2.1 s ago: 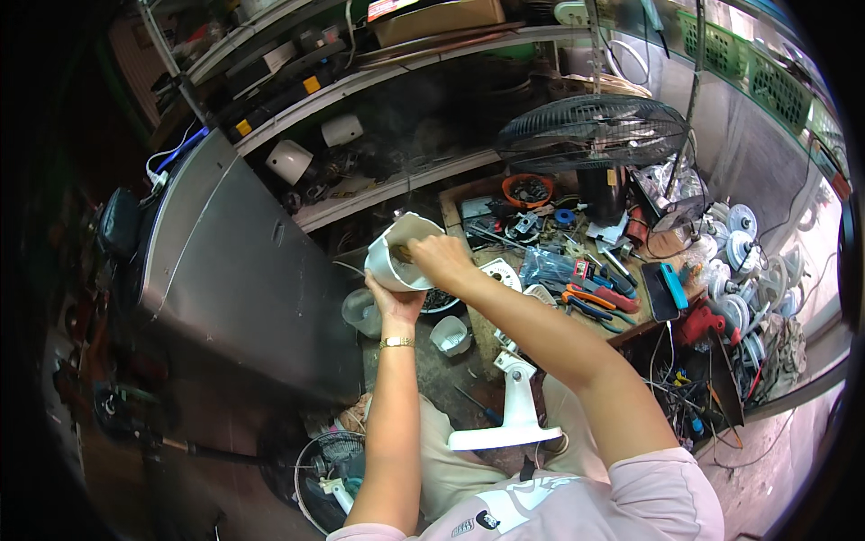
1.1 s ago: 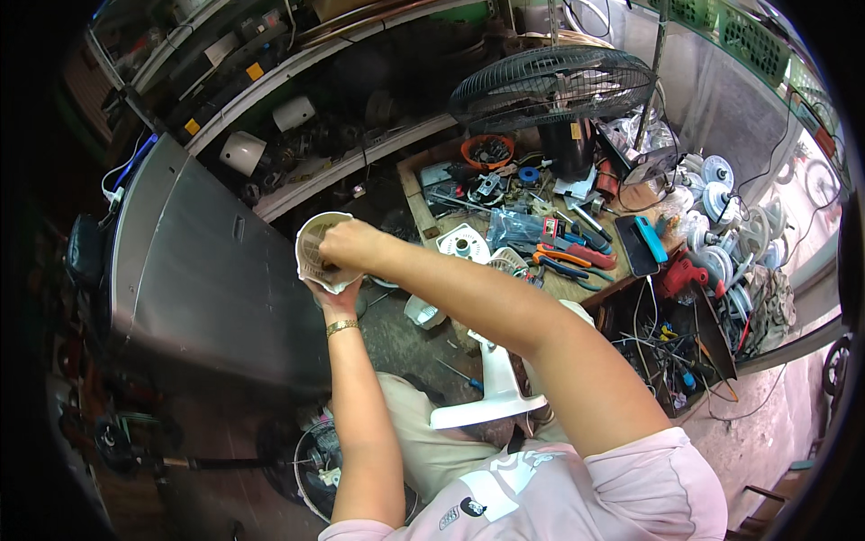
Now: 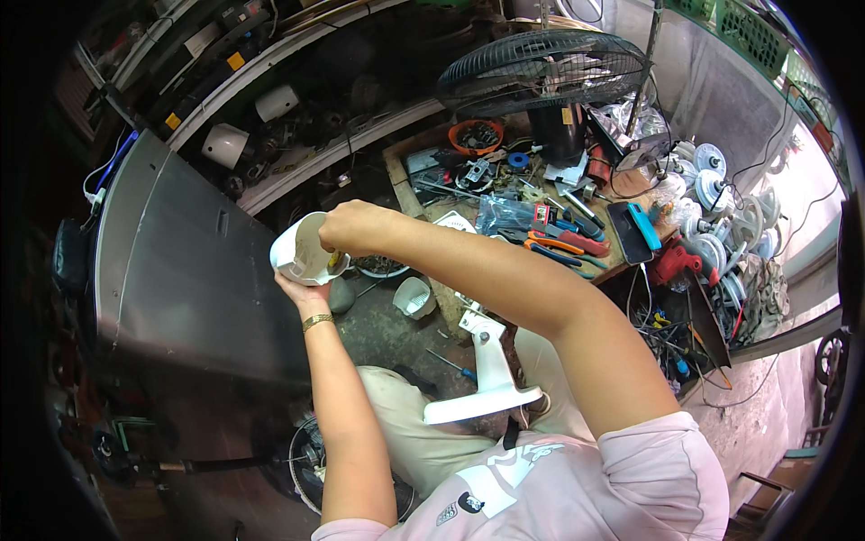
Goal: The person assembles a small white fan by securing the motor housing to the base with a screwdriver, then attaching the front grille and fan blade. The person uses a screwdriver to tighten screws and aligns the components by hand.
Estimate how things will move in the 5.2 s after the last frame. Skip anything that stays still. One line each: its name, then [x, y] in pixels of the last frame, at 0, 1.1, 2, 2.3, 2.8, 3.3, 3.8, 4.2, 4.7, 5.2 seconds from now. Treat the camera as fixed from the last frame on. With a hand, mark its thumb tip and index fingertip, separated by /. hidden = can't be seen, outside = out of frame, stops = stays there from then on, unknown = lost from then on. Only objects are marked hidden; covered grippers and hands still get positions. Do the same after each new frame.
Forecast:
white cylindrical motor cover: [305, 250] [385, 199] [410, 156] [525, 153] [600, 221] [648, 331] [598, 395] hidden hidden hidden
yellow-handled paintbrush: [333, 258] [658, 366] hidden hidden hidden hidden hidden [611, 362] [546, 349] [401, 310]
white fan base with motor: [488, 352] [488, 352] [488, 352] [488, 352] [488, 352] [495, 350] [446, 358] [402, 343] [413, 359] [440, 357]
left hand: [279, 261]/[299, 238] [383, 198]/[344, 183] [424, 189]/[393, 138] [543, 220]/[577, 194] [457, 240]/[446, 229] [474, 304]/[479, 304] [409, 311]/[422, 307] [353, 324]/[374, 307] [381, 340]/[402, 334] [414, 337]/[417, 337]
right hand: [343, 243]/[337, 247] [660, 381]/[665, 369] [608, 313]/[620, 281] [554, 238]/[589, 146] [647, 252]/[658, 209] [665, 348]/[678, 324] [592, 412]/[601, 384] [601, 371]/[610, 374] [640, 350]/[640, 344] [453, 306]/[431, 301]

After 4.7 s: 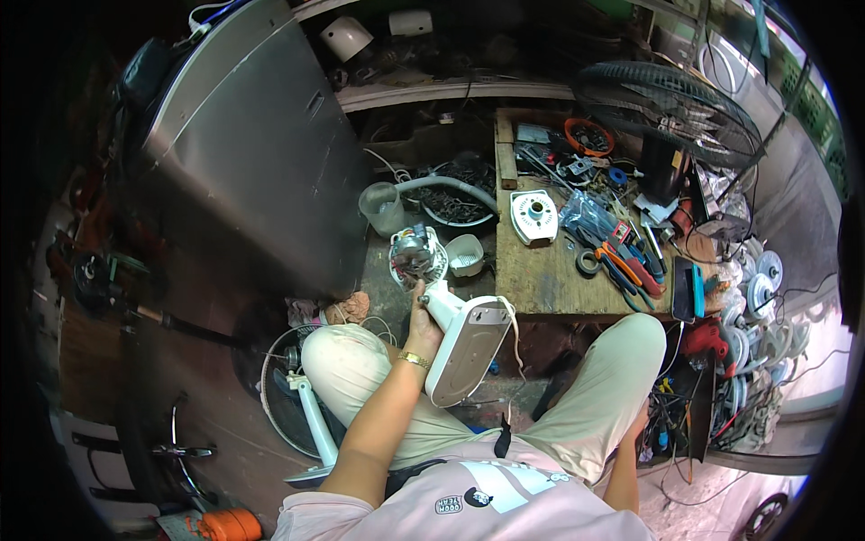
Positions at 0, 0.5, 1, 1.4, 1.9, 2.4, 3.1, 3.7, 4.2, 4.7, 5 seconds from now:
yellow-handled paintbrush: [562, 357] [463, 255] [433, 263] [425, 262] [432, 238] [450, 219] [449, 208] [448, 212] [454, 262] [453, 258] [469, 195]
white fan base with motor: [445, 308] [467, 320] [459, 324] [475, 332] [474, 331] [471, 332] [476, 328] [465, 318] [450, 314] stops
left hand: [419, 279]/[440, 283] [447, 292]/[448, 293] [444, 295]/[441, 293] [460, 299]/[453, 292] [459, 297]/[453, 293] [459, 295]/[453, 290] [463, 293]/[462, 289] [445, 287]/[463, 290] [427, 284]/[451, 287] stops
right hand: [635, 401]/[637, 396] [513, 273]/[496, 258] [458, 258]/[442, 253] [431, 269]/[424, 267] [443, 231]/[441, 220] [458, 213]/[459, 203] [453, 212]/[452, 205] [452, 201]/[463, 192] [465, 255]/[459, 247] [461, 252]/[457, 245] [479, 201]/[477, 193]

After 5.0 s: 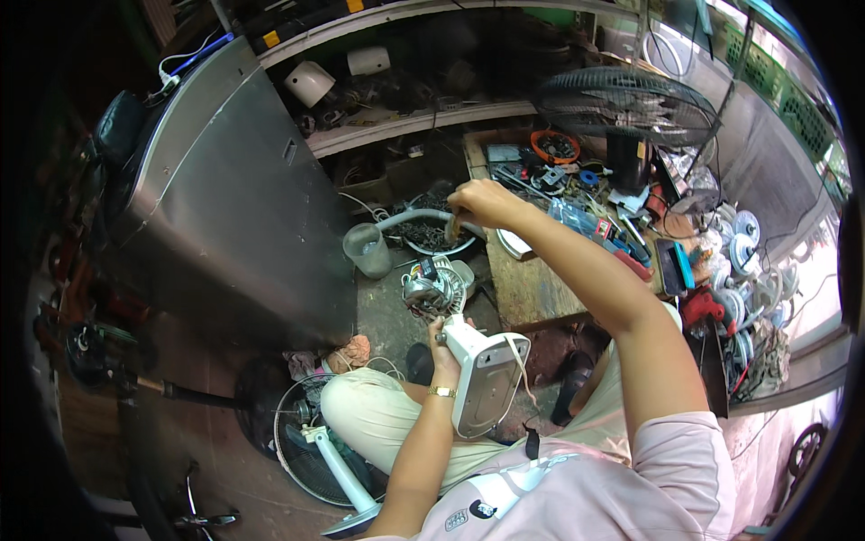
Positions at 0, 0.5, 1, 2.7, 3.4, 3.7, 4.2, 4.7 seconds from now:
yellow-handled paintbrush: [454, 223] [455, 226] [456, 217] [471, 270] [458, 242] [466, 261] [722, 263] [672, 366]
white fan base with motor: [462, 338] [472, 342] [464, 342] [450, 339] [466, 341] [460, 340] [425, 323] [392, 281]
left hand: [432, 317]/[455, 316] [444, 320]/[466, 321] [440, 317]/[460, 317] [431, 317]/[456, 319] [439, 318]/[461, 319] [436, 316]/[458, 318] [391, 295]/[404, 290] [376, 245]/[350, 227]
right hand: [465, 227]/[461, 220] [464, 233]/[462, 229] [469, 223]/[463, 212] [477, 269]/[469, 261] [467, 243]/[466, 237] [473, 246]/[468, 239] [737, 292]/[736, 279] [686, 374]/[690, 368]

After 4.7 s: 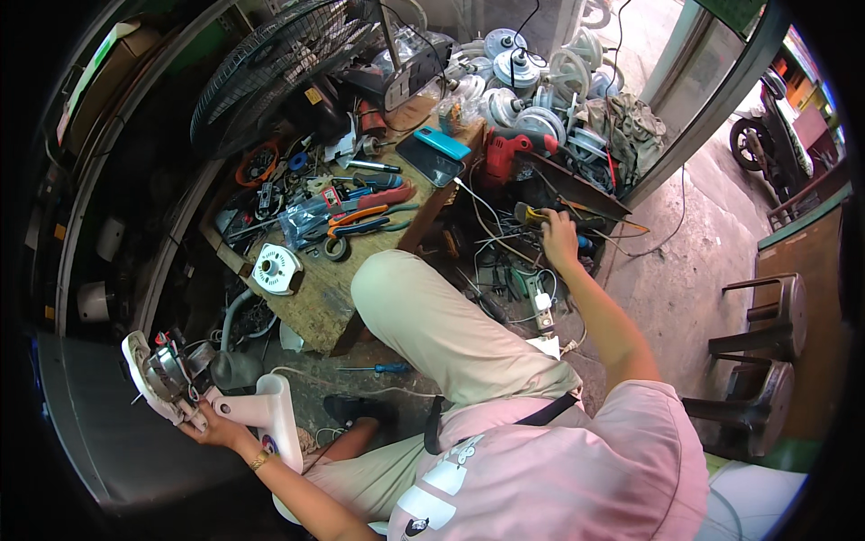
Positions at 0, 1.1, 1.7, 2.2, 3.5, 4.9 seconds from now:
white cylindrical motor cover: [545, 348] [533, 345] [462, 187] [257, 296] [268, 393] [199, 424]
white fan base with motor: [230, 407] [253, 407] [327, 375] [348, 366] [368, 366] [347, 374]
left hand: [195, 400]/[177, 402] [222, 391]/[227, 384] [275, 367]/[287, 341] [304, 352]/[315, 334] [316, 349]/[314, 339] [256, 398]/[277, 334]
right hand: [543, 223]/[543, 214] [538, 363]/[536, 344] [518, 150]/[505, 158] [260, 221]/[252, 239] [366, 373]/[353, 314] [318, 386]/[271, 331]

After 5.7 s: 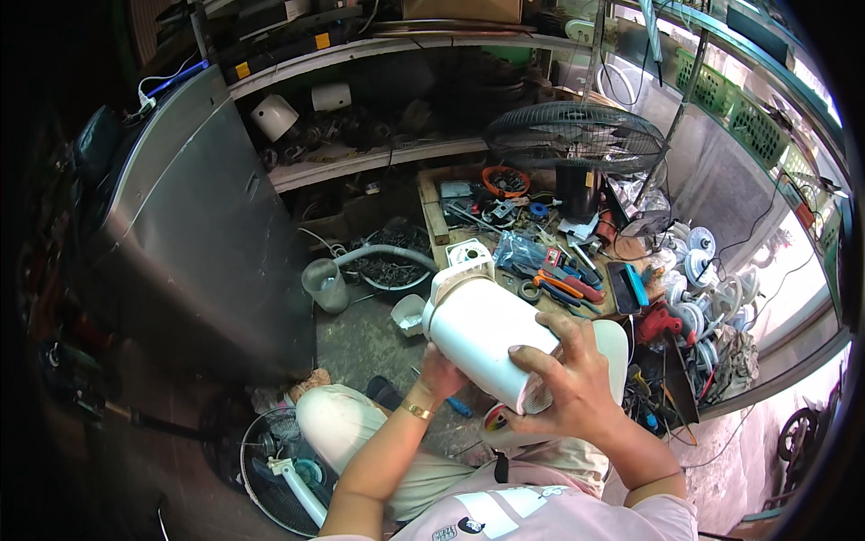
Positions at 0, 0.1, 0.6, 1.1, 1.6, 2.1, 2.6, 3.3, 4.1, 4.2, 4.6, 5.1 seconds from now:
white cylindrical motor cover: [492, 338] [493, 338] [503, 319] [483, 311] [427, 312] [450, 322] [473, 337] [430, 405] [409, 431] stops
white fan base with motor: [503, 419] [502, 419] [518, 391] [516, 393] [475, 395] [484, 397] [500, 425] [524, 443] [491, 417] [494, 416] stops
left hand: [474, 350]/[475, 322] [473, 352]/[474, 322] [454, 329]/[491, 322] [444, 329]/[486, 324] [418, 333]/[449, 331] [435, 335]/[464, 335] [439, 342]/[472, 340] [348, 379]/[384, 368] [393, 380]/[394, 363] [390, 381]/[392, 367] stops
right hand: [515, 409]/[513, 355] [516, 405]/[515, 352] [520, 341]/[537, 285] [471, 322]/[497, 264] [446, 336]/[391, 288] [468, 339]/[424, 310] [461, 371]/[475, 300] [453, 472]/[452, 382] [434, 489]/[430, 400] [436, 491]/[426, 405] [435, 494]/[419, 412] [445, 489]/[423, 408]

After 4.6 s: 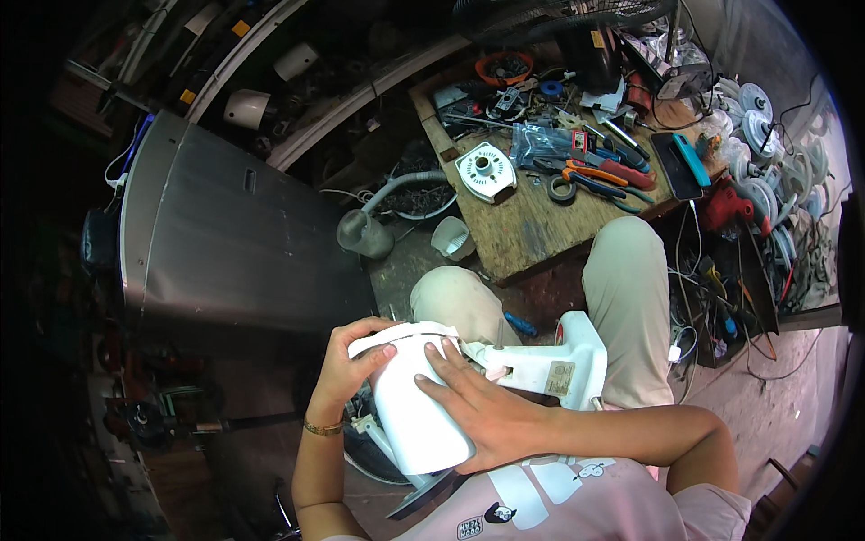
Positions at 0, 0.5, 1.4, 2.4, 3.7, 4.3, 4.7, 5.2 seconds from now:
white cylindrical motor cover: [420, 402] [422, 401] [429, 377] [411, 350] [394, 313] [397, 312] [393, 358] [427, 397]
white fan base with motor: [518, 368] [520, 365] [498, 300] hidden [456, 356] [466, 356] [479, 380] [501, 359]
left hand: [395, 349]/[401, 330] [397, 347]/[403, 332] [340, 286]/[425, 259] [300, 369]/[317, 304] [368, 350]/[363, 294] [421, 419]/[372, 363] [301, 384]/[274, 313] [358, 377]/[362, 364]
right hand: [455, 462]/[423, 378] [465, 456]/[425, 374] [472, 370]/[473, 348] [451, 296]/[440, 289] [410, 280]/[439, 284] [430, 280]/[436, 282] [435, 319]/[400, 259] [490, 435]/[450, 344]

